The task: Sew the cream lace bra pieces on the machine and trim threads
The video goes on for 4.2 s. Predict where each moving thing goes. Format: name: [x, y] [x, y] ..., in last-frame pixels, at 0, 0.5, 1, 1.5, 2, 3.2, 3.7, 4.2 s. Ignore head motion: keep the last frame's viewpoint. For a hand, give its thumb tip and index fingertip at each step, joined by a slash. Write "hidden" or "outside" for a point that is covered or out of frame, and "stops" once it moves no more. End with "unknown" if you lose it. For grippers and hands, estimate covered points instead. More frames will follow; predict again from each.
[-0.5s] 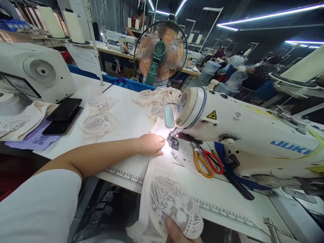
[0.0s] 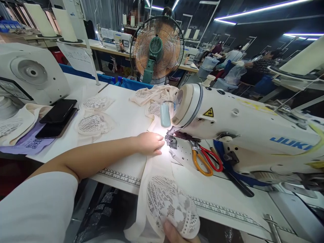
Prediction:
cream lace bra: [163, 186] [159, 189] [153, 181] [145, 169] [144, 165] [139, 168] [136, 162] [143, 148]
left hand: [161, 153]/[159, 147] [160, 147]/[157, 147] [165, 156]/[158, 156] [168, 155]/[160, 153] [165, 153]/[162, 145] [158, 175]/[166, 164] [157, 155]/[161, 159] unknown

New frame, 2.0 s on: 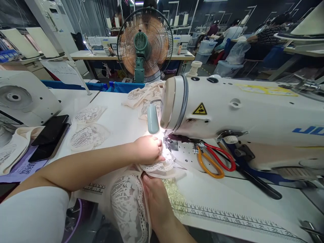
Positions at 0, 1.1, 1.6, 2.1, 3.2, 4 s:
cream lace bra: [139, 179] [136, 181] [134, 174] [140, 156] [149, 172] [152, 171]
left hand: [164, 159]/[160, 149] [158, 187]/[166, 172] [155, 163]/[160, 166] unknown
right hand: [144, 176]/[139, 164] [175, 176]/[171, 180] [169, 166]/[168, 172] [169, 172]/[164, 166] [161, 154]/[158, 142] [166, 155]/[166, 160]

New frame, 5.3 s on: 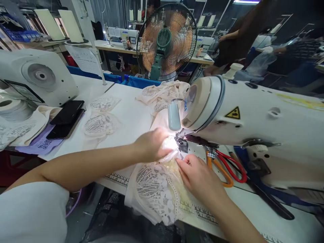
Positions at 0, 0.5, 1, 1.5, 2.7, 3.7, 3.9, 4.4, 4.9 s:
cream lace bra: [157, 169] [148, 156] [146, 143] [148, 138] [148, 131] [158, 156] [158, 156] [159, 156] [159, 154]
left hand: [164, 144]/[163, 140] [157, 149]/[163, 150] [169, 175]/[175, 161] [173, 167]/[174, 156] [169, 148]/[170, 143] [166, 143]/[165, 144] [165, 146]/[165, 146] [165, 149]/[166, 147] [168, 142]/[168, 142]
right hand: [182, 167]/[179, 165] [175, 167]/[176, 170] [181, 171]/[175, 165] [181, 170]/[177, 166] [179, 171]/[178, 176] [169, 168]/[172, 180] [173, 169]/[171, 170] [176, 166]/[172, 162] [176, 162]/[174, 159]

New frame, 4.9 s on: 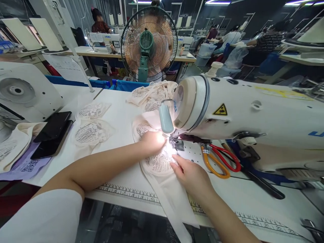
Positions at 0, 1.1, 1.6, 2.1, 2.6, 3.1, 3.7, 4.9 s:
cream lace bra: [157, 157] [158, 138] [158, 132] [157, 131] [157, 129] [156, 121] [153, 116] [151, 96]
left hand: [164, 143]/[164, 143] [153, 152]/[158, 131] [154, 141]/[157, 126] unknown
right hand: [175, 163]/[172, 160] [174, 163]/[171, 151] [179, 168]/[174, 156] [200, 198]/[176, 185] [193, 188]/[175, 180] [187, 176]/[172, 163] [184, 173]/[172, 150] [176, 167]/[171, 155]

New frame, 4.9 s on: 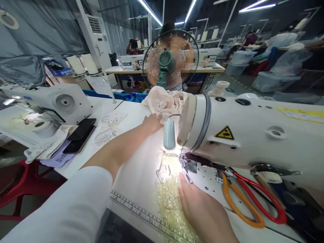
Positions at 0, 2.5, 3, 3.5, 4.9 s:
cream lace bra: [162, 109] [164, 121] stops
cream lace bra: [109, 128] outside [145, 230] outside [143, 236]
left hand: [163, 126]/[161, 116] outside outside outside/[136, 237] [153, 200]/[154, 200]

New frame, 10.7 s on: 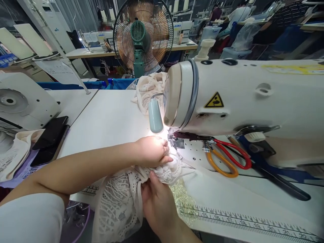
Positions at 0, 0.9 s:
left hand: [172, 160]/[164, 153] [158, 161]/[164, 147]
right hand: [150, 169]/[146, 165] [151, 196]/[147, 176]

